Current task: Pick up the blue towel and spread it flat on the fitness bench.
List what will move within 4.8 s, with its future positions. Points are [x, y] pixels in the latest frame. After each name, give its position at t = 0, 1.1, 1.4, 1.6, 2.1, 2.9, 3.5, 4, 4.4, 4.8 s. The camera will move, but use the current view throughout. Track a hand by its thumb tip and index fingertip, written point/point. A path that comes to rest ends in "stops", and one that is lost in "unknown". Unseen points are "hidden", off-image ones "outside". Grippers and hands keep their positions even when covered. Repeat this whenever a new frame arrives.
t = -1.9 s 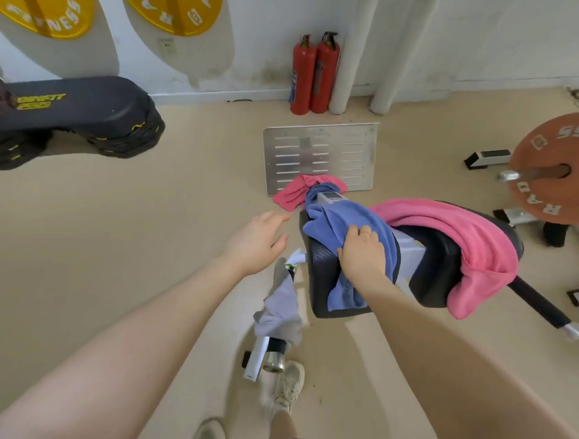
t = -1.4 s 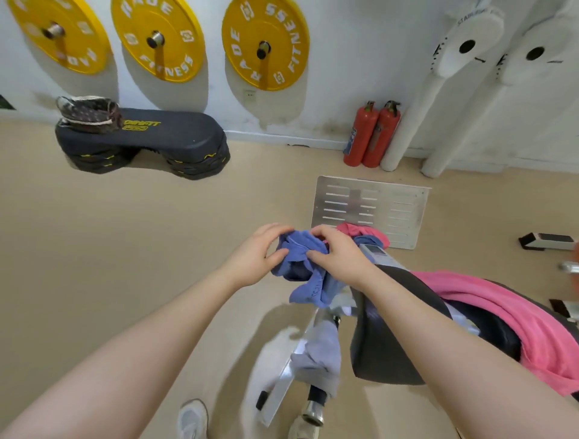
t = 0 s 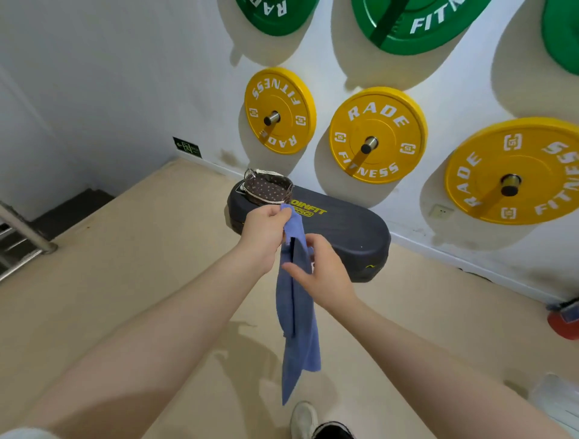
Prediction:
blue towel: [297, 303] [324, 161] [341, 155] [341, 162] [328, 212] [326, 230] [335, 229] [338, 225] [327, 227] [319, 225]
left hand: [286, 211]/[293, 220] [330, 136]/[333, 138] [332, 131]/[334, 131] [327, 143]/[329, 145] [319, 188]/[317, 190] [337, 219]/[341, 217] [340, 220]/[344, 216] [310, 215]/[310, 211] [299, 219]/[295, 221] [285, 207]/[283, 207]
right hand: [286, 261]/[296, 249] [334, 155]/[335, 160] [353, 172]/[356, 173] [358, 176]/[362, 178] [350, 207]/[353, 209] [351, 230]/[353, 230] [379, 225]/[377, 223] [319, 206]/[318, 205] [304, 205]/[301, 204] [305, 199]/[303, 198]

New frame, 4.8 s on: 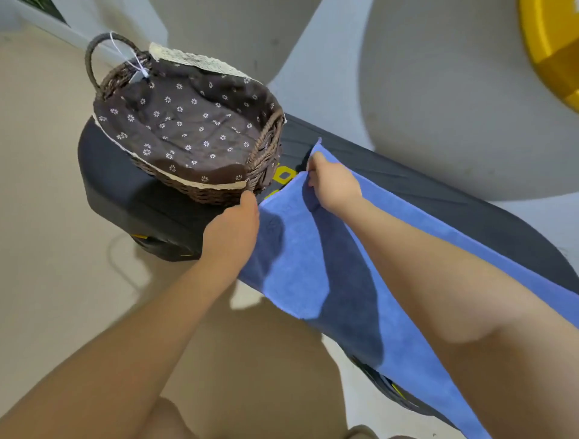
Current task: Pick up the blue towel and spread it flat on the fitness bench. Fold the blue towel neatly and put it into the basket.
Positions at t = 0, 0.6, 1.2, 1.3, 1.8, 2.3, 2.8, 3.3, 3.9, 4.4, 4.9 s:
blue towel: [371, 285] [390, 279] [396, 287] [396, 287] [404, 280] [459, 305] [518, 330] [500, 328] [362, 279] [333, 269] [331, 264]
left hand: [250, 207]/[244, 205] [394, 230]/[406, 227] [433, 212]/[439, 212] [441, 215]/[449, 198] [511, 356]/[534, 364] outside/[576, 400] outside [542, 376]/[548, 383] [303, 259]/[303, 257] [241, 236]/[238, 241] [233, 229]/[229, 237]
right hand: [322, 175]/[314, 170] [512, 280]/[494, 247] outside/[570, 271] [576, 277]/[576, 259] outside outside outside outside [371, 176]/[364, 172] [299, 166]/[294, 164] [298, 154]/[305, 153]

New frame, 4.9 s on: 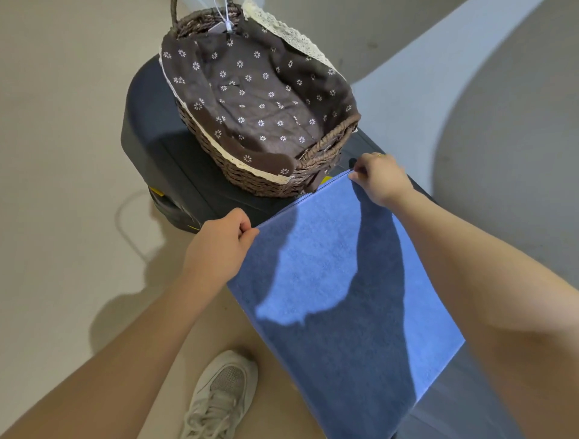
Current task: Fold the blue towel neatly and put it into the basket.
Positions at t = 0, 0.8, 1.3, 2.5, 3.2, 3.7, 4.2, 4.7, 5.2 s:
blue towel: [344, 303] [346, 300] [343, 296] [409, 295] [431, 304] [449, 321] [433, 336] [419, 345] [432, 365]
left hand: [254, 224]/[247, 230] [275, 240]/[262, 235] [255, 213]/[251, 206] [436, 192]/[460, 178] [323, 263]/[303, 241] [323, 262]/[320, 268] [283, 284]/[308, 295] [269, 301]/[295, 297] [303, 315]/[288, 317]
right hand: [351, 170]/[358, 172] [362, 163]/[362, 162] [393, 181]/[391, 155] [573, 323]/outside [405, 435]/[446, 404] outside outside outside outside

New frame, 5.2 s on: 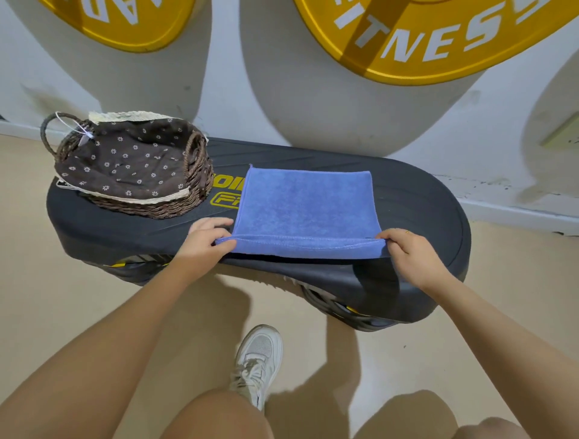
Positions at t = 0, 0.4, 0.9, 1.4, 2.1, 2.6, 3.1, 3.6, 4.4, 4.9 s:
blue towel: [306, 214] [307, 210] [306, 199] [308, 199] [307, 198] [308, 198] [306, 199] [286, 181] [274, 193] [271, 193]
left hand: [237, 240]/[234, 249] [242, 205]/[245, 207] [251, 170]/[244, 178] [258, 162]/[252, 167] [285, 209]/[271, 190] [288, 208]/[267, 175] [337, 213]/[324, 180] [282, 163]/[294, 160] [249, 194]/[253, 173] [246, 189]/[249, 163]
right hand: [390, 238]/[373, 235] [371, 219]/[366, 223] [370, 177]/[369, 177] [375, 171]/[373, 174] [302, 190]/[309, 172] [365, 200]/[379, 190] [355, 201]/[362, 207] [286, 175]/[291, 166] [267, 195]/[287, 171] [274, 197]/[291, 173]

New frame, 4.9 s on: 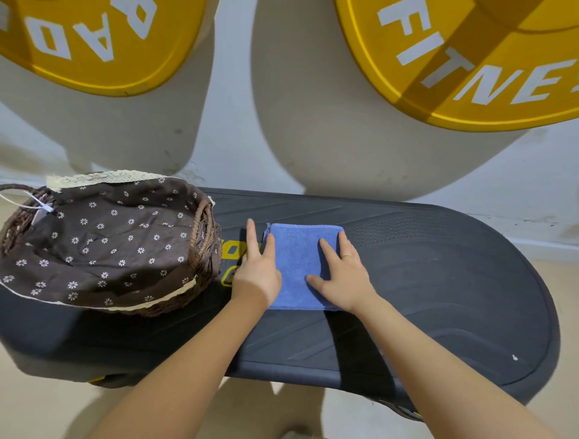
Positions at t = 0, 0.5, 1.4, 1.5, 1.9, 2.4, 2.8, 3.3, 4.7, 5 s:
blue towel: [302, 266] [307, 267] [263, 262] [263, 262] [265, 264] [265, 264] [280, 292] [105, 236] [64, 225] [69, 224]
left hand: [268, 265]/[269, 228] [308, 289]/[309, 247] [257, 257]/[270, 240] [262, 256]/[269, 229] [261, 256]/[273, 228] [259, 259]/[250, 228] [266, 275]/[277, 256] [133, 263]/[105, 219] [93, 233]/[89, 204] [87, 256]/[82, 216]
right hand: [307, 274]/[323, 236] [322, 268]/[330, 261] [275, 254]/[270, 233] [264, 272]/[276, 237] [275, 234]/[287, 211] [266, 277]/[299, 242] [302, 295]/[298, 274] [170, 222]/[166, 176] [73, 173]/[80, 167] [63, 160]/[68, 162]

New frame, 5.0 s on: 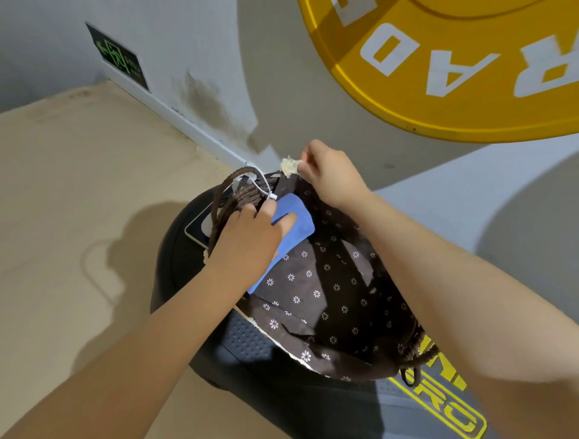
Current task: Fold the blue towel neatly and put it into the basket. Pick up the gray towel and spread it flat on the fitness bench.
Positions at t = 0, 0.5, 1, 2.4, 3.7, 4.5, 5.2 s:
left hand: [267, 260]/[281, 219] [282, 237]/[291, 195] [273, 251]/[289, 206] unknown
right hand: [302, 162]/[304, 165] [313, 176]/[321, 191] [351, 178]/[353, 182] unknown

